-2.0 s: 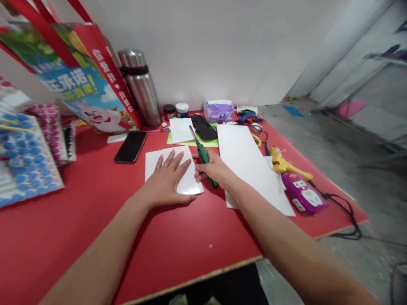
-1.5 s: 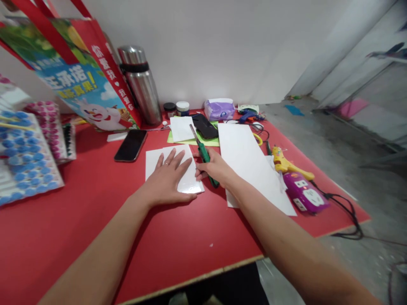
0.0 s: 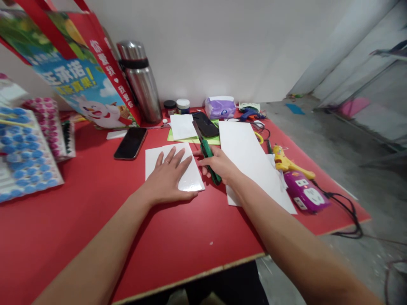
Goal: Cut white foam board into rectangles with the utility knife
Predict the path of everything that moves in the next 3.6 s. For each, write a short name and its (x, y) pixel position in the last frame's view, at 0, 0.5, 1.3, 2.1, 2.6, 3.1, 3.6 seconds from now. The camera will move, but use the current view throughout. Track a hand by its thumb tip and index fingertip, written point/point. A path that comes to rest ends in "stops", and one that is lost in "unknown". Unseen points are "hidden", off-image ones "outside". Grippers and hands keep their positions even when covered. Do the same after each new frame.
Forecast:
green utility knife: (207, 151) (206, 151) (208, 160) (204, 165) (205, 168) (217, 197) (235, 241)
left hand: (196, 193)/(192, 157) (188, 167)/(188, 156) (185, 159)/(188, 154) (185, 157)/(187, 153) stops
right hand: (199, 162)/(197, 154) (198, 163)/(198, 153) (198, 158)/(194, 143) (195, 158)/(188, 153) (194, 160)/(192, 162) (205, 184)/(201, 184) (218, 224)/(208, 194)

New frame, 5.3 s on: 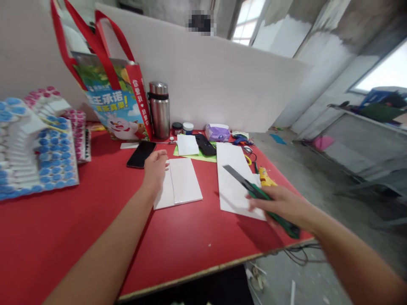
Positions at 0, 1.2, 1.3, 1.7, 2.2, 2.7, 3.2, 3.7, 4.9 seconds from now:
green utility knife: (259, 196) (235, 153) (237, 151) (224, 156) (228, 157) (226, 156) (222, 157) (215, 162) (211, 165)
square white foam board: (172, 181) (183, 194) (184, 166) (194, 152) (196, 160) (170, 150) (191, 172) (186, 182) (179, 187)
left hand: (167, 156)/(168, 153) (181, 173)/(169, 169) (175, 151)/(169, 153) (186, 169)/(183, 161) (180, 165)/(178, 159) (175, 168)/(178, 161) (173, 159)/(189, 164) (167, 157)/(176, 157) (195, 195)/(192, 173)
right hand: (249, 202)/(254, 210) (226, 154)/(229, 157) (226, 150)/(228, 154) (213, 153)/(219, 158) (219, 151)/(220, 155) (218, 151)/(214, 155) (209, 157)/(216, 163) (205, 164)/(209, 162) (202, 169)/(204, 168)

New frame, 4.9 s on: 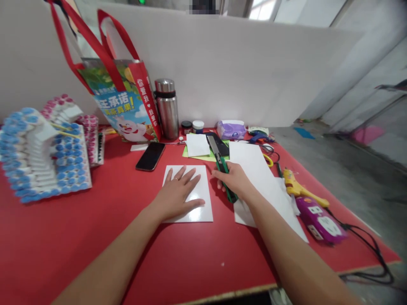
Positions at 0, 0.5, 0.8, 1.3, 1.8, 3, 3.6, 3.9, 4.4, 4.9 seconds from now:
square white foam board: (187, 192) (187, 192) (188, 189) (194, 174) (194, 176) (183, 186) (184, 185) (185, 184) stops
left hand: (205, 203)/(202, 177) (203, 197)/(200, 176) (201, 189)/(197, 171) (154, 156)/(161, 153) (150, 157)/(156, 156) (155, 161)/(135, 151) (173, 166)/(166, 158) (169, 160)/(166, 161) (173, 162)/(174, 159) (141, 154)/(129, 148)
right hand: (212, 172)/(215, 172) (211, 172)/(214, 174) (206, 174)/(209, 172) (215, 169)/(224, 169) (213, 171)/(222, 170) (212, 174)/(217, 172) (211, 174)/(212, 173) (211, 173)/(211, 172) (205, 174)/(210, 172) (208, 167)/(214, 172)

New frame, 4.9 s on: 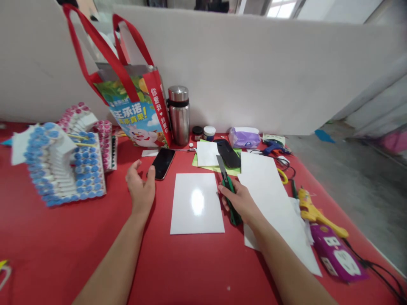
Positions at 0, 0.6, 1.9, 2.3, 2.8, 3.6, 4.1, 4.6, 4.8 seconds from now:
blue and white staircase model: (66, 165) (66, 165) (66, 169) (130, 198) (184, 199) (196, 198) (204, 199) (201, 204) (201, 200)
left hand: (152, 167)/(140, 159) (165, 175)/(146, 161) outside/(35, 195) (101, 214)/(111, 212) (161, 211)/(163, 207) (175, 211)/(169, 208) (176, 203)/(171, 196) unknown
right hand: (218, 184)/(223, 189) (226, 188)/(231, 173) (106, 184)/(91, 186) (160, 226)/(154, 222) (203, 222)/(202, 226) (231, 222)/(220, 206) (229, 218)/(219, 198) (230, 219)/(221, 197) (228, 217)/(221, 196)

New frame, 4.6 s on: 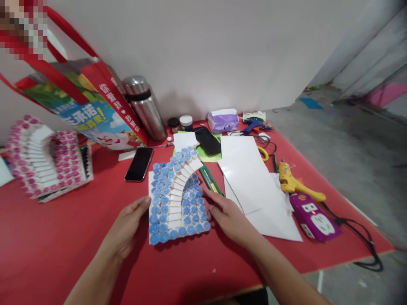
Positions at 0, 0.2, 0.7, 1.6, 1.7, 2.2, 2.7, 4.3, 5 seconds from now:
square white foam board: (175, 196) (178, 194) (180, 194) (175, 176) (176, 176) (184, 174) (187, 168) (183, 171) (182, 179)
blue and white staircase model: (178, 197) (178, 194) (179, 196) (164, 169) (164, 168) (175, 161) (177, 155) (170, 161) (173, 169)
right hand: (211, 206)/(202, 186) (208, 204)/(202, 185) (205, 202)/(201, 180) (195, 209)/(195, 176) (197, 206)/(194, 178) (201, 196)/(204, 170) (204, 193)/(211, 167) (207, 194)/(210, 169) (202, 162)/(200, 165)

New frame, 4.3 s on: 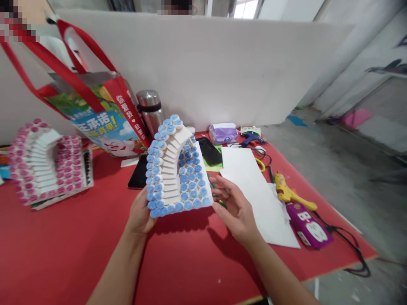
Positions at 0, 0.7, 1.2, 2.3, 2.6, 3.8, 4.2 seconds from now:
square white foam board: (184, 180) (187, 186) (193, 189) (188, 199) (186, 206) (187, 213) (190, 211)
blue and white staircase model: (177, 169) (181, 177) (192, 184) (184, 190) (181, 197) (185, 206) (187, 206)
right hand: (215, 201)/(217, 178) (211, 171)/(207, 173) (218, 172)/(218, 178) (216, 176)/(214, 175) (224, 173)/(221, 173) (215, 183)/(218, 186) (214, 181)/(218, 185)

